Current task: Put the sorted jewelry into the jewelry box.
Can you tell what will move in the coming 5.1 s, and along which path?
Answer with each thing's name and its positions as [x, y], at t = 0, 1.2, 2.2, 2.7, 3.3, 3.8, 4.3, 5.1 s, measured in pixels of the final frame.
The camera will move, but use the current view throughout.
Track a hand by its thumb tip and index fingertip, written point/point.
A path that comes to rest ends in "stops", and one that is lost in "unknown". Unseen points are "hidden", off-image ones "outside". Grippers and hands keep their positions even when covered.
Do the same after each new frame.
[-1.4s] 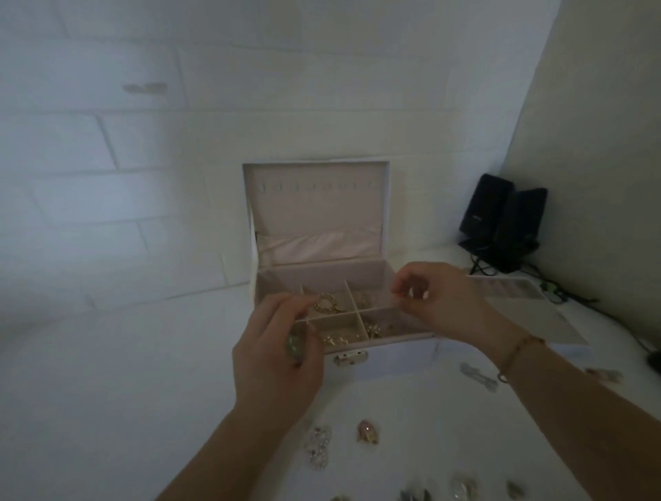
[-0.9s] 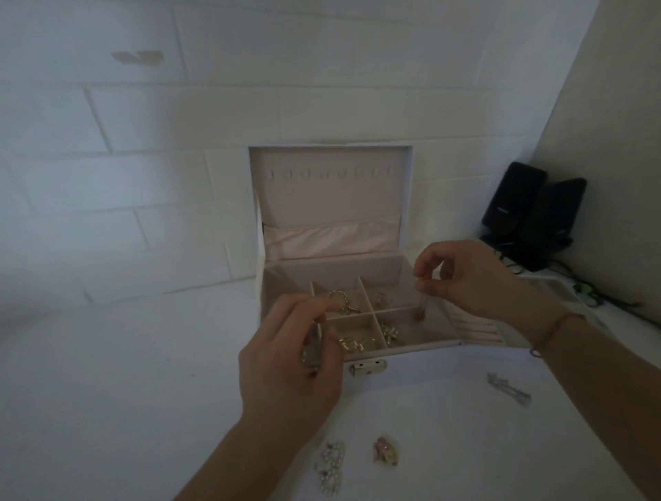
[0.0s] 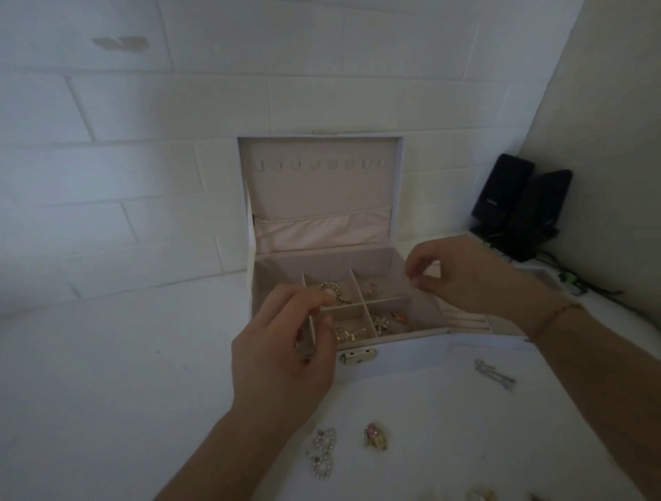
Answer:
jewelry tray with hinged flap: [496, 310] [496, 310] [496, 310] [515, 340] [511, 330] [501, 325] stops
small pearl stud earrings: hidden [647, 387] [647, 387] [647, 387] [647, 387] [648, 380] [600, 302] [547, 302]
left hand: [324, 313]/[334, 301] [329, 344]/[312, 325] [338, 332]/[324, 317] [475, 387]/[455, 379] [451, 328]/[418, 253] [418, 328]/[400, 308] [420, 337]/[405, 314] [416, 329]/[402, 315]
right hand: [412, 281]/[407, 277] [450, 332]/[444, 293] [526, 378]/[500, 320] [612, 340]/[622, 363] [566, 295]/[548, 268] [624, 397]/[627, 384] [588, 304]/[589, 306] [636, 416]/[618, 403]

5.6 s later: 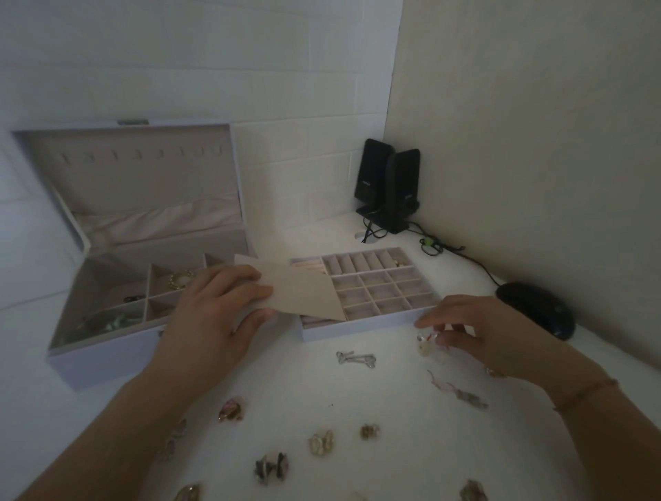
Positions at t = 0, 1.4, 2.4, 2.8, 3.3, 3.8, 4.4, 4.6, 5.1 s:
jewelry tray with hinged flap: [356, 291] [353, 290] [353, 291] [353, 291] [353, 290] [346, 289] [353, 291] [353, 293] [342, 293]
translucent earring with red accent: [441, 341] [383, 259] [381, 265] stops
translucent earring with red accent: [423, 345] [423, 345] [435, 339] [385, 249] [373, 260] [377, 265] stops
left hand: [273, 302]/[263, 292] [269, 307]/[264, 295] [268, 307]/[262, 294] [268, 308]/[264, 295] [270, 308]/[264, 296] [269, 309]/[265, 295] [268, 308]/[264, 294] [268, 309]/[264, 294] [258, 302]/[251, 288]
right hand: [435, 340]/[414, 327] [384, 257]/[380, 262] [431, 351]/[423, 352] [379, 258]/[372, 258] [372, 256]/[366, 260] [350, 332]/[344, 322] [366, 356]/[372, 362] [383, 363]/[367, 352] [391, 363]/[393, 370]

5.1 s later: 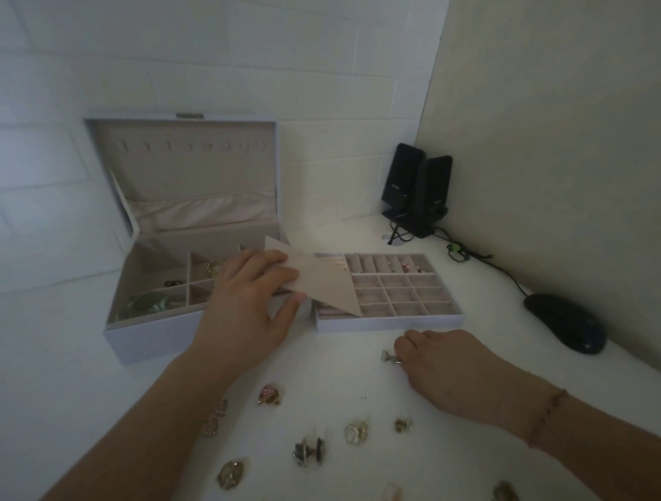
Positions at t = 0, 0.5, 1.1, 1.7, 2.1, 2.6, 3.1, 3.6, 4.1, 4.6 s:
long silver earrings: [391, 357] [384, 366] [391, 292] [362, 279] [365, 285] stops
pale round earrings: [356, 432] [356, 432] [356, 432] [356, 432] [356, 432] [341, 441] [336, 447] [400, 258] [380, 270] [380, 270]
right hand: [422, 362]/[423, 370] [402, 359]/[393, 352] [389, 289]/[390, 288] [360, 280]/[361, 280] [349, 421]/[334, 383] [347, 434]/[351, 432] [339, 467]/[335, 457] [393, 259]/[395, 261] [394, 235]/[391, 244] [398, 453]/[375, 416]

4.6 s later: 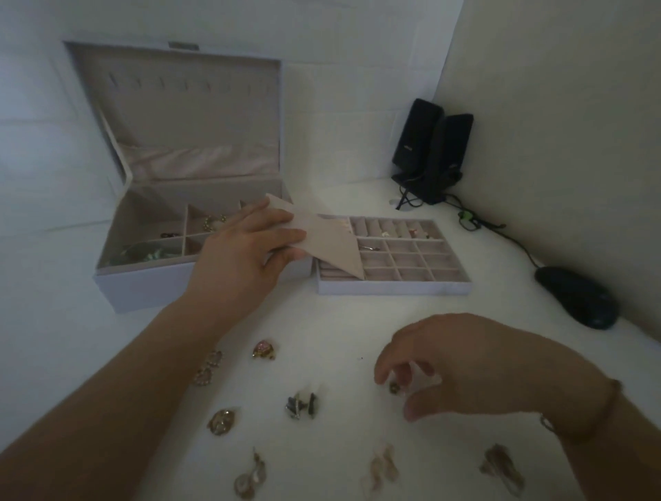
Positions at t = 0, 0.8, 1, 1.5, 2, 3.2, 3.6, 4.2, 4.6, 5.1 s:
small dark gold studs: [396, 387] [391, 220] [373, 218] hidden hidden hidden hidden hidden hidden hidden
long thin dangling earrings: [494, 365] [494, 365] [494, 365] [494, 365] [482, 357] hidden hidden hidden hidden hidden
small yellow gold earrings: [530, 348] [530, 348] [530, 348] [530, 348] [530, 348] [530, 348] [531, 343] [383, 219] [357, 225] [357, 230]
right hand: [393, 411]/[371, 375] [389, 221]/[386, 220] [371, 214]/[372, 217] [474, 254]/[464, 248] [481, 356]/[483, 361] [458, 228]/[448, 228] [517, 358]/[508, 339] [390, 223]/[383, 224] [365, 223]/[358, 221] [467, 409]/[438, 384]

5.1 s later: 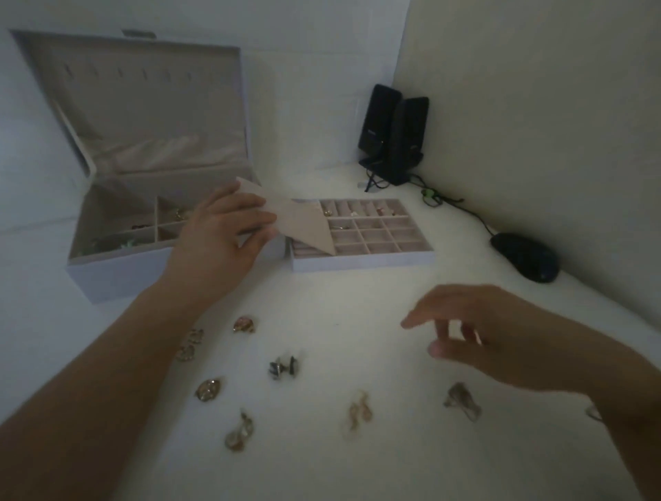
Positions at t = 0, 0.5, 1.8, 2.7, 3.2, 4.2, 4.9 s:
jewelry tray with hinged flap: [351, 233] [350, 232] [341, 227] [335, 229] [340, 227] [329, 227] [334, 223]
dark chain earrings: [462, 400] [450, 399] [388, 222] stops
black and silver earrings: [283, 367] [283, 367] [283, 367] [347, 235] [336, 237] stops
pink and gold earrings: [244, 324] [244, 324] [244, 324] [244, 324] [288, 287] [359, 227] [364, 236]
pearl heart earrings: [190, 345] [190, 345] [190, 345] [190, 345] [190, 345] [190, 345] [317, 275]
left hand: [271, 225]/[266, 217] [268, 224]/[264, 215] [264, 227]/[264, 220] [265, 226]/[268, 220] [265, 226]/[265, 218] [238, 223]/[246, 212] [234, 211]/[242, 207]
right hand: [424, 349]/[399, 332] [450, 397]/[446, 394] [292, 317]/[282, 302] [340, 240]/[336, 229] [243, 344]/[220, 330] [349, 221]/[342, 217] [267, 319]/[260, 325]

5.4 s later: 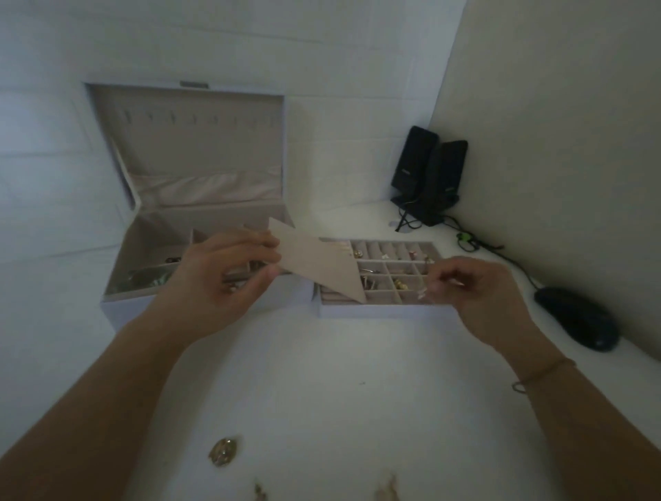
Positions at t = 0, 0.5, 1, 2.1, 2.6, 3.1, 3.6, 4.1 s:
peach gold drop earrings: [387, 489] [387, 489] [376, 500] [439, 296] hidden hidden hidden hidden
round crystal drop earrings: [259, 492] [259, 492] [259, 492] [259, 492] outside [343, 360] [407, 296] [398, 304]
right hand: [433, 286]/[428, 284] [459, 282]/[442, 274] outside/[361, 496] [444, 292]/[439, 287] outside/[211, 496] [338, 354]/[331, 360] [418, 290]/[408, 285] [223, 479]/[192, 463]

